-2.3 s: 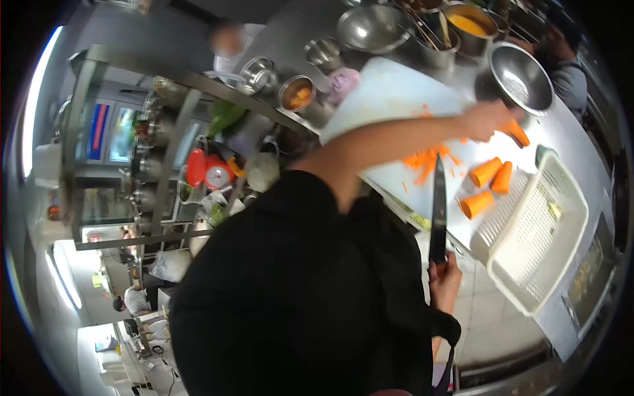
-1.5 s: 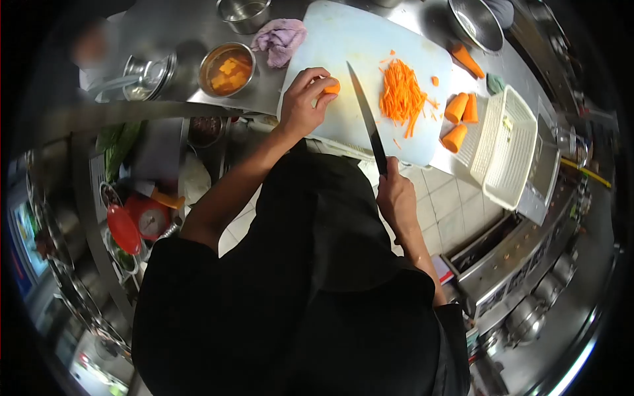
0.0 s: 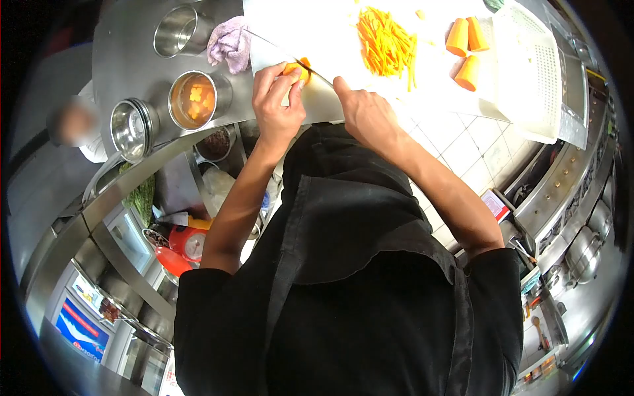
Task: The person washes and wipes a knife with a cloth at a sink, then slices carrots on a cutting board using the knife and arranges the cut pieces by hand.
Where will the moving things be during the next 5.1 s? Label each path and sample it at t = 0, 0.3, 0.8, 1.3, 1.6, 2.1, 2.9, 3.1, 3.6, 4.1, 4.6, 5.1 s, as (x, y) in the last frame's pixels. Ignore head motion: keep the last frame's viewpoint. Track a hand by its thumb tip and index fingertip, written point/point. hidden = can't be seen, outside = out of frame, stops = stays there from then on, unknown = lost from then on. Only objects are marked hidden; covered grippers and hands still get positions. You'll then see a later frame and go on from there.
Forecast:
chef's knife with orange handle: (315, 73) (313, 70) (342, 84) (334, 82) (395, 56) (390, 80) (351, 64) (360, 73) (355, 72) (352, 69) (359, 81) (352, 74)
thick peeled carrot chunk: (295, 71) (298, 72) (331, 86) (308, 71) (288, 49) (273, 66) stops
thin carrot slab: hidden hidden (353, 72) (353, 72) (353, 72) (372, 98) (318, 100) (317, 97) (314, 101) (321, 103) (318, 103) (312, 104)
left hand: (298, 82)/(299, 72) (304, 81)/(299, 69) (333, 93)/(333, 85) (306, 80)/(302, 67) (293, 54)/(288, 39) (326, 88)/(334, 78) (328, 73)/(334, 68) (330, 74)/(336, 69) (332, 74)/(338, 67) (331, 71)/(340, 63) (329, 71)/(337, 62) (327, 71)/(336, 58)
right hand: (355, 107)/(347, 94) (337, 95)/(333, 82) (370, 116)/(363, 101) (364, 112)/(357, 93) (409, 96)/(409, 81) (405, 116)/(409, 102) (376, 98)/(378, 89) (381, 107)/(383, 93) (377, 110)/(380, 98) (377, 104)/(378, 93) (375, 114)/(379, 102) (377, 113)/(376, 101)

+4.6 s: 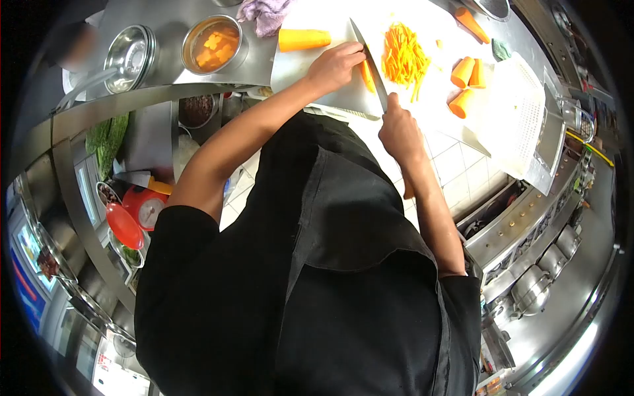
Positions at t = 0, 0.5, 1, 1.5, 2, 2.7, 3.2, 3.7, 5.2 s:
chef's knife with orange handle: (376, 79) (371, 72) (370, 69) (390, 74) (386, 106) (378, 89) (414, 78) (447, 104) (395, 107)
thick peeled carrot chunk: (303, 40) (303, 40) (303, 40) (303, 40) (303, 40) (303, 40) (303, 40) (303, 40) (348, 59)
thin carrot slab: (367, 74) (359, 74) (360, 76) (365, 79) (363, 78) (369, 78) (409, 77) hidden hidden
left hand: (351, 63)/(362, 57) (350, 62)/(362, 54) (349, 61)/(361, 54) (349, 60)/(360, 57) (350, 61)/(359, 57) (348, 61)/(358, 55) (366, 62)/(378, 56) (423, 104)/(437, 85) (337, 66)/(352, 58)
right hand: (382, 112)/(389, 102) (382, 112)/(385, 101) (378, 104)/(384, 96) (390, 102)/(396, 92) (396, 142)/(402, 134) (390, 127)/(395, 117) (415, 110)/(421, 97) (454, 140)/(466, 133) (415, 142)/(415, 133)

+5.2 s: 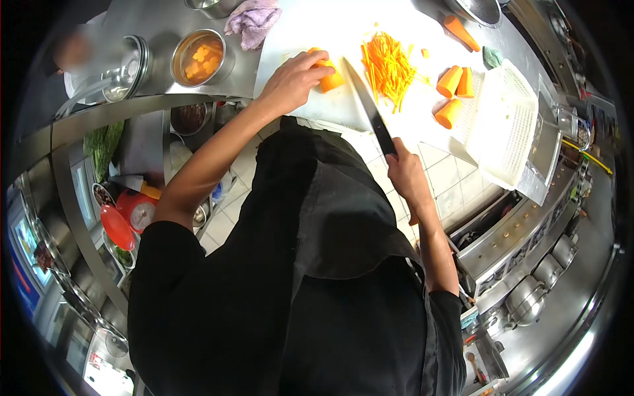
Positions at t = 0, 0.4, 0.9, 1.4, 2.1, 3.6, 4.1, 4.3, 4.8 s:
chef's knife with orange handle: (374, 119) (368, 122) (349, 98) (353, 100) (340, 80) (340, 77) (354, 87) (334, 94) (353, 118)
left hand: (316, 79)/(330, 71) (319, 79)/(335, 70) (319, 81)/(333, 70) (320, 81)/(331, 70) (319, 81)/(329, 69) (318, 81)/(327, 67) (262, 30)/(321, 24) (192, 19)/outside (264, 116)/(412, 11)
right hand: (394, 154)/(394, 145) (390, 169)/(392, 155) (367, 137)/(368, 126) (368, 138)/(373, 130) (353, 115)/(359, 108) (354, 109)/(359, 98) (360, 124)/(353, 99) (358, 157)/(336, 122) (390, 195)/(351, 144)

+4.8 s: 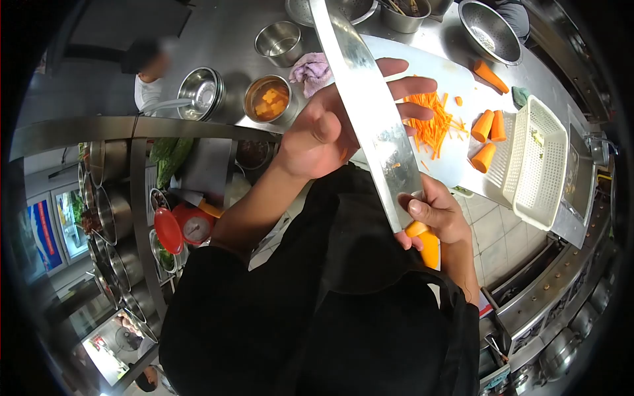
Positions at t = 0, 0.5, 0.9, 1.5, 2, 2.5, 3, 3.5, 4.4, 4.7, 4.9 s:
chef's knife with orange handle: (384, 148) (381, 164) (399, 157) (388, 161) (382, 156) (436, 133) (399, 141) (397, 156) (389, 123) (390, 143) (387, 137)
left hand: (319, 121)/(407, 65) (328, 157)/(406, 83) (369, 112)/(372, 89) (353, 123)/(367, 99) (309, 140)/(387, 94) (342, 94)/(345, 85) (366, 123)/(371, 111) stops
right hand: (410, 206)/(385, 172) (419, 231)/(386, 196) (419, 205)/(407, 231) (429, 237)/(415, 267) (433, 234)/(415, 261) (442, 161)/(430, 169) (411, 180)/(415, 163) (410, 195)/(415, 182) (402, 155)/(403, 147) (402, 181)/(407, 168) (397, 174)/(402, 162)

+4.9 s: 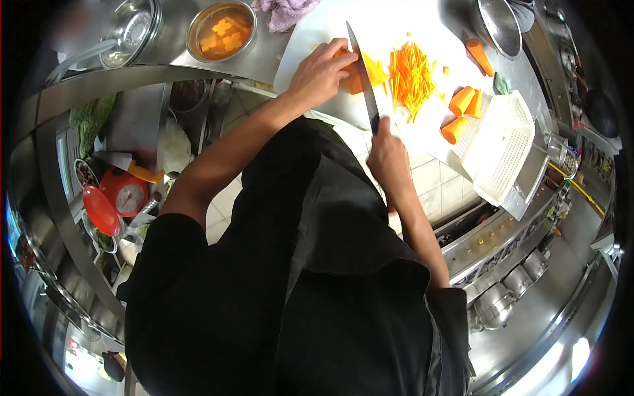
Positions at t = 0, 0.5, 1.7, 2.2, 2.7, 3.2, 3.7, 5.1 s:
chef's knife with orange handle: (369, 95) (373, 83) (366, 83) (366, 86) (366, 83) (360, 81) (368, 92) (364, 80)
stack of flat carrot slices: (375, 70) (375, 70) (375, 70) (381, 82) (374, 73) stops
left hand: (347, 72)/(355, 59) (345, 72)/(354, 58) (344, 91)/(350, 78) (387, 63)/(394, 61) (341, 67)/(351, 57) stops
right hand: (374, 138)/(381, 126) (378, 127)/(387, 111) (373, 125)/(379, 115) (372, 133)/(375, 115) (375, 128)/(377, 116) (366, 121)/(371, 109) (374, 137)/(383, 124) (363, 121)/(374, 106)

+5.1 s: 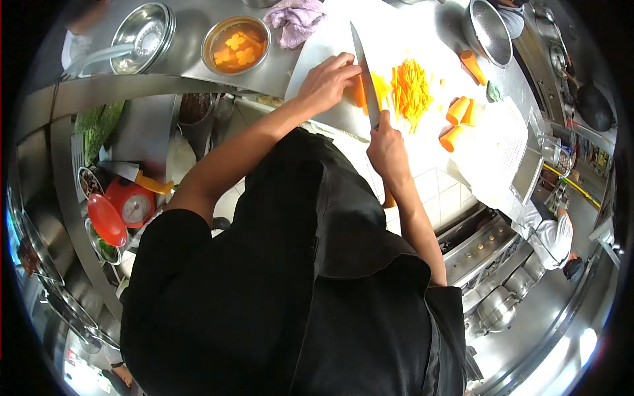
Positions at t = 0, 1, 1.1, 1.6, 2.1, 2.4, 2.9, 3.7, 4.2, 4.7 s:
chef's knife with orange handle: (371, 95) (360, 89) (362, 88) (376, 122) (365, 92) (364, 99) (370, 110) (359, 91) (362, 94) (366, 96)
left hand: (352, 82)/(359, 71) (351, 80)/(358, 72) (350, 80)/(358, 73) (346, 77)/(355, 72) (344, 79)/(356, 71) (342, 78)/(355, 70) (347, 76)/(353, 69) (341, 73)/(353, 65) stops
right hand: (371, 133)/(380, 119) (360, 126)/(370, 109) (361, 124)/(371, 107) (385, 163)/(388, 156) (367, 131)/(376, 115) (364, 136)/(373, 120) (372, 148)/(381, 131) (357, 121)/(368, 106) (363, 125)/(373, 109) (370, 131)/(378, 115)

